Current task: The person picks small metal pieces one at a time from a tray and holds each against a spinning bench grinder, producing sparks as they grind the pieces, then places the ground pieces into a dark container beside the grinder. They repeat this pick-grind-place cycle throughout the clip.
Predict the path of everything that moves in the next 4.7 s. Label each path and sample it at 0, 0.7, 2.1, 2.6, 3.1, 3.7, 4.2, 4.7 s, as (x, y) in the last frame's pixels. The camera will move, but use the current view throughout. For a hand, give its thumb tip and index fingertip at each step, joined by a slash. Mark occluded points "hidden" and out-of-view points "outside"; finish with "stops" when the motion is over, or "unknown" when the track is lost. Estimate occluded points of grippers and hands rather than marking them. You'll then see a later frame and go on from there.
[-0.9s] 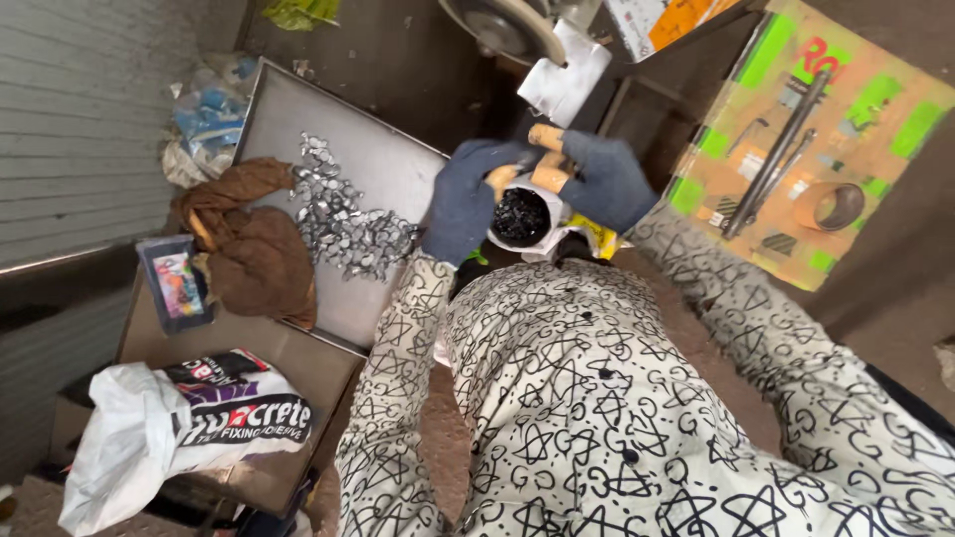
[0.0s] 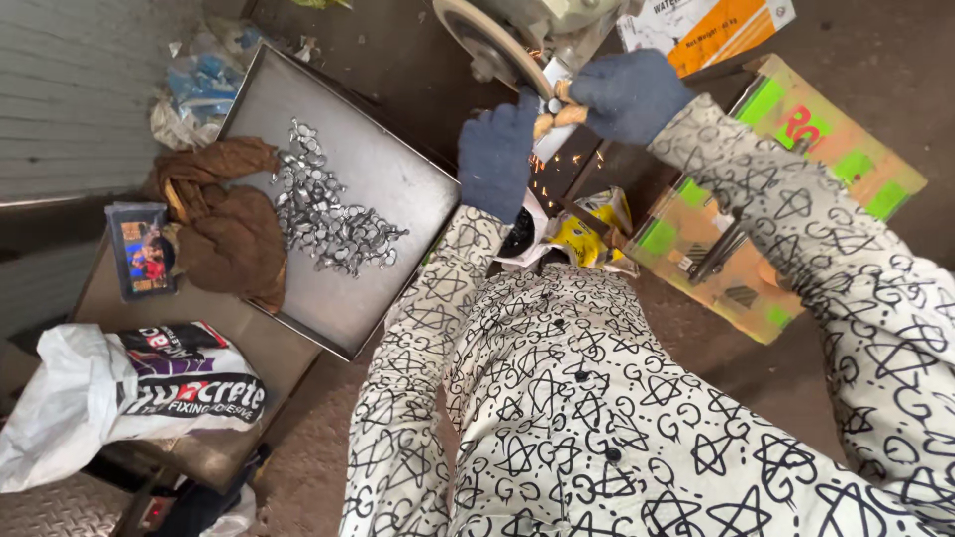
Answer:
left hand: (525, 124)/(527, 90) (380, 182)/(354, 150) (536, 120)/(524, 96) (523, 123)/(526, 95) (517, 139)/(517, 102) (519, 127)/(521, 86) (175, 386)/(210, 359) (409, 161)/(399, 138)
right hand: (566, 122)/(570, 98) (521, 222)/(538, 202) (562, 126)/(573, 108) (553, 137)/(566, 113) (548, 134)/(562, 106) (566, 109)/(561, 88) (560, 192)/(542, 196) (495, 238)/(500, 217)

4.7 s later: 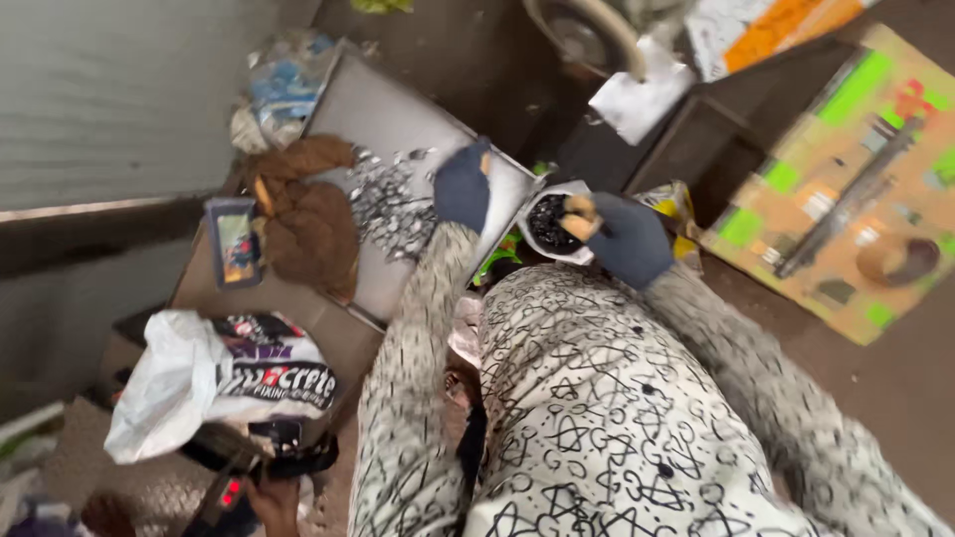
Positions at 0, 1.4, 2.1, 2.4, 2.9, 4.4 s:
small shiny metal piece: hidden hidden hidden hidden (606, 161) (627, 81)
left hand: (486, 151)/(476, 128) (618, 95)/(612, 75) (609, 110)/(615, 75) (569, 167)/(559, 151) (590, 167)/(598, 143) (602, 100)/(607, 75)
right hand: (573, 228)/(577, 206) (645, 103)/(665, 80) (649, 88)/(646, 63) (638, 185)/(617, 188) (618, 181)/(622, 141) (645, 77)/(644, 45)

